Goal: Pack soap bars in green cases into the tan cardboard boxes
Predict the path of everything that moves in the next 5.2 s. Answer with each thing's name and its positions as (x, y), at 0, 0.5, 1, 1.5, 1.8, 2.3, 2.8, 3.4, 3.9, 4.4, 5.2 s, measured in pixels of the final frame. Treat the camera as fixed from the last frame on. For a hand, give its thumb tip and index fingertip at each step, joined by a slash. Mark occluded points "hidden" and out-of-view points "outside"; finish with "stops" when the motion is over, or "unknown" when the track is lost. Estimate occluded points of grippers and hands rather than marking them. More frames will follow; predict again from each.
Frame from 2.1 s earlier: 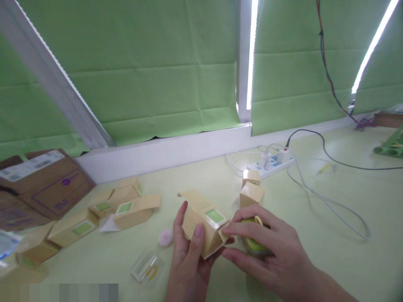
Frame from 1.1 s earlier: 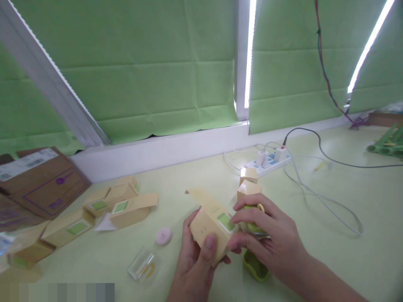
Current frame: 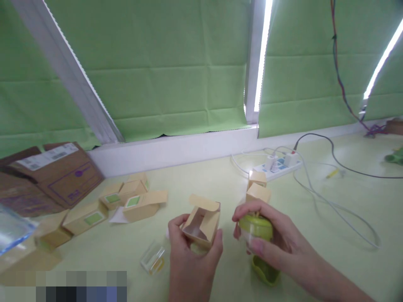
tan cardboard box with green label: (202, 223) (228, 228) (220, 236) (228, 236) (234, 240) (234, 248) (233, 249) (235, 247) (230, 239) (233, 246) (236, 251)
assembled green soap case with loop: (256, 231) (260, 226) (261, 252) (255, 221) (266, 222) (259, 229) (248, 228) (237, 221) (228, 230) (227, 231) hidden
left hand: (220, 227)/(195, 217) (235, 239)/(220, 211) (227, 239)/(224, 214) (229, 244)/(226, 227) (236, 251)/(231, 230) (241, 257)/(230, 232) (240, 252)/(231, 233) (238, 250)/(221, 227) (228, 241)/(210, 220) (227, 242)/(212, 214) (228, 240)/(223, 230)
right hand: (249, 243)/(239, 219) (251, 236)/(235, 214) (255, 261)/(233, 248) (243, 226)/(233, 205) (259, 228)/(249, 210) (250, 241)/(240, 225) (245, 244)/(230, 212) (242, 234)/(228, 219) (242, 230)/(237, 205) (243, 236)/(233, 205) (244, 240)/(233, 216)

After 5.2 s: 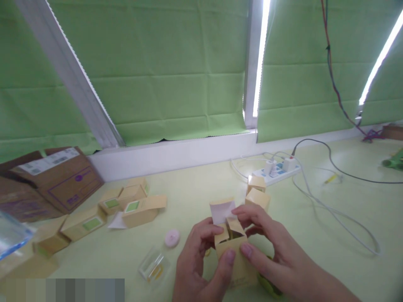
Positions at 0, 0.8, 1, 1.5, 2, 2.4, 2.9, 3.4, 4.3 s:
tan cardboard box with green label: (235, 258) (235, 262) (236, 263) (235, 268) (227, 261) (229, 261) (215, 237) (233, 203) (234, 201)
left hand: (227, 247)/(222, 236) (219, 240)/(223, 238) (215, 244)/(223, 242) (217, 247)/(229, 243) (216, 232)/(224, 229) (216, 230)/(226, 231) (219, 229)/(209, 216) (242, 213)/(230, 193) (194, 258)/(209, 257)
right hand: (243, 247)/(232, 221) (242, 253)/(235, 229) (241, 252)/(231, 228) (235, 257)/(224, 231) outside/(223, 229) outside/(222, 234) (252, 224)/(242, 214) (258, 217)/(251, 224) (260, 291)/(264, 264)

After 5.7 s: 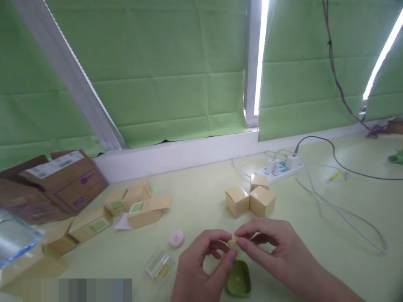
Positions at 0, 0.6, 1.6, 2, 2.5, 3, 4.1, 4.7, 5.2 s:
green soap case cap: (239, 279) (239, 279) (226, 242) (231, 238) (238, 247) (239, 253) (239, 255) (238, 263) (195, 238)
small yellow loop: (232, 242) (237, 251) (232, 242) (232, 245) (233, 249) (233, 254) (227, 252) (227, 257) (197, 236)
left hand: (232, 250)/(232, 240) (230, 247)/(229, 235) (230, 255)/(225, 239) (231, 255)/(233, 240) (238, 265)/(234, 230) (243, 271)/(239, 238) (229, 244)/(232, 263) (223, 241)/(230, 251) (190, 226)/(202, 227)
right hand: (237, 241)/(234, 246) (235, 259)/(230, 256) (236, 246)/(232, 252) (235, 243)/(232, 251) (241, 248)/(242, 265) (236, 261)/(234, 266) (237, 283)/(229, 239) (240, 282)/(230, 243) (214, 253)/(205, 232)

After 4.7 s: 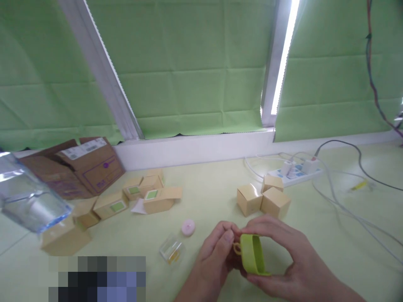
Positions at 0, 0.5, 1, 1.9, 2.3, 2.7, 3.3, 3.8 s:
green soap case cap: (253, 254) (211, 225) (225, 241) (231, 233) (234, 231) stops
small yellow loop: (237, 248) (208, 226) (223, 237) hidden hidden hidden (223, 231) (223, 233)
pale pink soap bar: (188, 226) (188, 226) (210, 227) (258, 227) (255, 217) (245, 224) (245, 229) (245, 230)
left hand: (236, 233)/(241, 243) (204, 215)/(215, 217) (213, 221)/(233, 221) unknown
right hand: (250, 273)/(243, 236) (224, 244)/(215, 223) unknown

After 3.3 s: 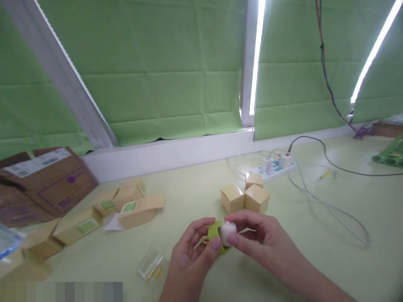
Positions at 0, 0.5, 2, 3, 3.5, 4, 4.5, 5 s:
green soap case cap: (216, 237) (217, 238) (218, 241) (215, 246) (219, 273) (210, 255) (201, 237) (211, 234)
pale pink soap bar: (228, 233) (228, 234) (228, 245) (222, 238) (224, 260) (214, 246) (207, 229) (219, 229)
clear case cover with yellow emblem: (152, 267) (152, 267) (152, 267) (152, 267) (152, 267) (192, 246) (229, 227) (227, 228)
left hand: (220, 237)/(214, 224) (224, 238)/(216, 225) (220, 239)/(228, 230) (229, 248)/(222, 226) (223, 275)/(219, 237) (216, 257)/(207, 226) (216, 237)/(202, 216) (219, 241)/(212, 216)
right hand: (226, 236)/(224, 225) (225, 239)/(228, 231) (230, 255)/(226, 245) (230, 228)/(220, 226) unknown

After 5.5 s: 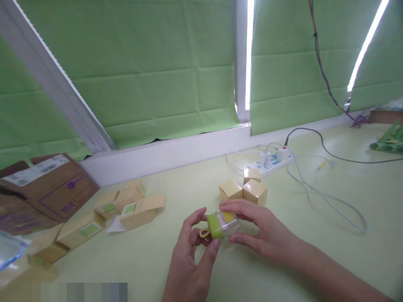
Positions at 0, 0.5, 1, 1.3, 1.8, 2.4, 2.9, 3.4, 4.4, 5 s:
green soap case cap: (215, 226) (221, 224) (222, 226) (225, 227) (220, 225) (223, 222) (234, 209) (242, 215) (242, 229) (244, 223)
small yellow loop: (205, 233) (210, 228) (213, 227) (215, 226) (212, 220) (215, 217) (229, 198) (239, 204) (236, 223) (237, 216)
pale pink soap bar: (225, 224) (232, 225) (233, 230) hidden hidden hidden hidden hidden hidden hidden
clear case cover with yellow emblem: (229, 221) (232, 223) (233, 226) (237, 229) (232, 231) (234, 228) (245, 217) (243, 229) (252, 241) hidden
tan cardboard box with green label: (139, 213) (139, 213) (139, 213) (139, 213) (139, 213) (148, 208) (203, 219) (204, 226) (207, 225) (213, 226)
left hand: (215, 236)/(204, 213) (218, 236)/(214, 219) (217, 237)/(215, 225) (221, 238)/(219, 220) (202, 225)/(201, 215) (153, 212)/(160, 200) (199, 201)/(196, 192) (192, 217)/(201, 207) (200, 218)/(190, 213) (213, 223)/(192, 215)
right hand: (230, 240)/(220, 212) (228, 246)/(220, 212) (220, 251)/(217, 215) (224, 245)/(218, 210) (225, 246)/(216, 214) (227, 244)/(219, 213) (231, 223)/(232, 197) (234, 227)/(232, 204) (227, 241)/(223, 212) (227, 248)/(227, 214)

